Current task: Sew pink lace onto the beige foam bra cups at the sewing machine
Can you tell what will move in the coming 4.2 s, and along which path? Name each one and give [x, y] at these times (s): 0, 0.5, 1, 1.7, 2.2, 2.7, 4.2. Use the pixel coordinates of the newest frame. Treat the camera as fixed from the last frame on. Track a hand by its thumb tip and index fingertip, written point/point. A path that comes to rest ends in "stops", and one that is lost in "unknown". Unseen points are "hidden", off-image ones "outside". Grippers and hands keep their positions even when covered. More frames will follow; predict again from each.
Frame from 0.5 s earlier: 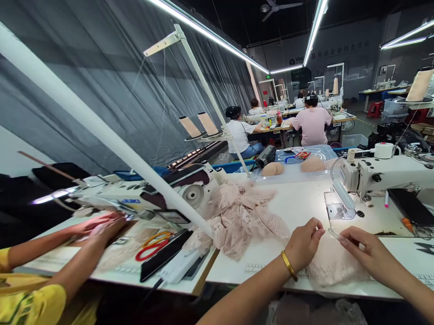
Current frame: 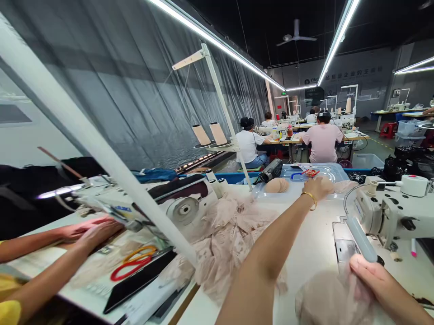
pink lace-covered bra cup: [332, 298] [338, 291] [336, 301] [333, 297] [335, 305] [339, 307] [328, 257]
beige foam bra cup: [325, 188] [325, 186] [309, 229] [308, 222] hidden hidden hidden
beige foam bra cup: hidden hidden [327, 187] [313, 191] [312, 222] [306, 214] [304, 215]
left hand: [329, 191]/[324, 186] [328, 183]/[324, 178] [326, 222]/[328, 208] [313, 200]/[314, 190] [311, 238]/[313, 227] [305, 229]/[310, 226] [343, 278]/[342, 280]
right hand: [348, 258]/[351, 283] [349, 259]/[357, 291] [347, 263]/[353, 286] [346, 264]/[347, 283] [347, 263]/[350, 281] [348, 263]/[351, 280] [373, 277]/[354, 277]

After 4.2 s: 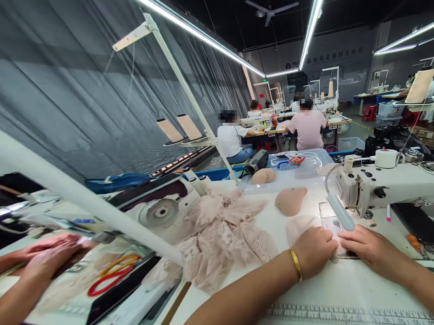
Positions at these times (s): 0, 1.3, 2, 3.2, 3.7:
pink lace-covered bra cup: [313, 235] [331, 233] [334, 233] [339, 299] [339, 281]
left hand: [329, 251]/[328, 252] [339, 241]/[338, 240] [336, 232]/[338, 231] [335, 291]/[336, 260] [322, 257]/[329, 253]
right hand: [354, 246]/[338, 248] [355, 243]/[347, 247] [357, 239]/[353, 249] unknown

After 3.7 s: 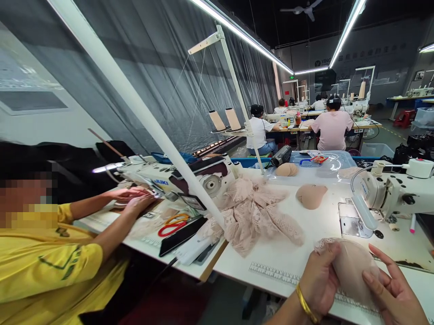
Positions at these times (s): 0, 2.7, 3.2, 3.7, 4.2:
pink lace-covered bra cup: [351, 269] [365, 249] [364, 247] [350, 223] [352, 229]
left hand: [340, 242]/[345, 244] [338, 237]/[350, 239] [339, 235]/[352, 238] [354, 247]/[344, 234] [349, 264]/[348, 242]
right hand: [369, 268]/[367, 243] [382, 241]/[371, 236] [385, 238]/[381, 242] [370, 241]/[359, 240] [372, 242]/[365, 243]

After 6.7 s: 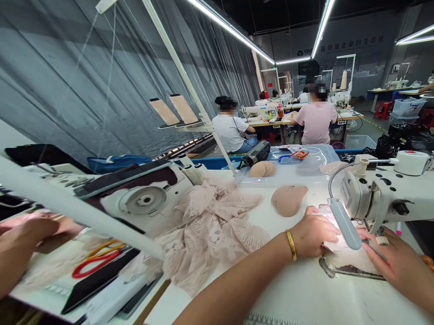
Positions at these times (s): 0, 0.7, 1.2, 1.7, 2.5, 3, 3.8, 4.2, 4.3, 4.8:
pink lace-covered bra cup: [343, 244] [344, 241] [338, 233] [332, 231] outside outside outside outside outside outside
left hand: [328, 243]/[334, 245] [329, 249]/[328, 250] [337, 257]/[332, 257] [331, 252]/[323, 252] outside outside outside outside outside outside
right hand: [364, 251]/[360, 243] [367, 253]/[358, 244] [362, 259]/[358, 265] [361, 261]/[354, 260] outside outside outside [390, 321]/[386, 304] outside/[370, 301] unknown

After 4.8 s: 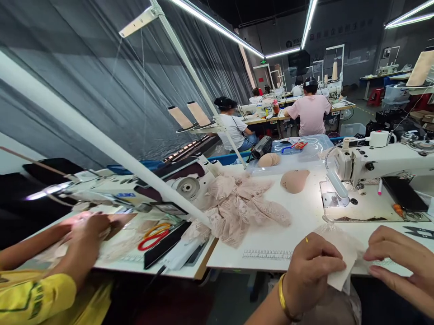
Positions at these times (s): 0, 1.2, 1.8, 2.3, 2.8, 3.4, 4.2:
pink lace-covered bra cup: [340, 255] [343, 264] [344, 264] [347, 270] [344, 276] stops
left hand: [338, 263]/[347, 272] [337, 271]/[349, 281] [340, 274]/[352, 284] [349, 282]/[357, 290] [345, 290]/[354, 293] [348, 265]/[352, 253] [353, 268]/[352, 265]

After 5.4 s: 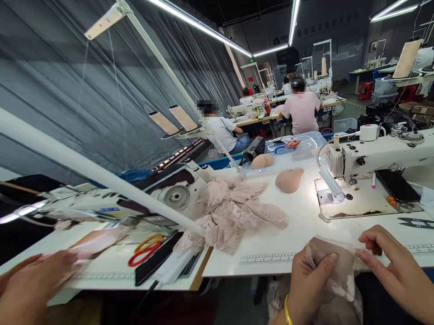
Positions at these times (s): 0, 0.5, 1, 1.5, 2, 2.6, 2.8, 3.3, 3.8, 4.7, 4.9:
pink lace-covered bra cup: [336, 267] [333, 278] [338, 274] [343, 284] [344, 288] [346, 291] [347, 294] [345, 293] [335, 282] [339, 281] [341, 281]
left hand: [334, 258]/[336, 254] [330, 261]/[332, 257] [340, 286]/[349, 283] [344, 300]/[353, 296] [345, 308]/[354, 304] [348, 313]/[354, 308] [349, 316]/[357, 312] [346, 317]/[352, 309] [345, 276]/[344, 255] [345, 273]/[341, 251] [347, 275]/[344, 251]
right hand: [360, 250]/[362, 248] [363, 236]/[371, 248] [381, 313]/[383, 300] [372, 283]/[377, 298] [372, 286]/[380, 299] [375, 287]/[383, 304] [370, 284]/[381, 298] [374, 307]/[362, 259] [371, 245]/[370, 248] [368, 263]/[371, 278] [369, 274]/[366, 286]

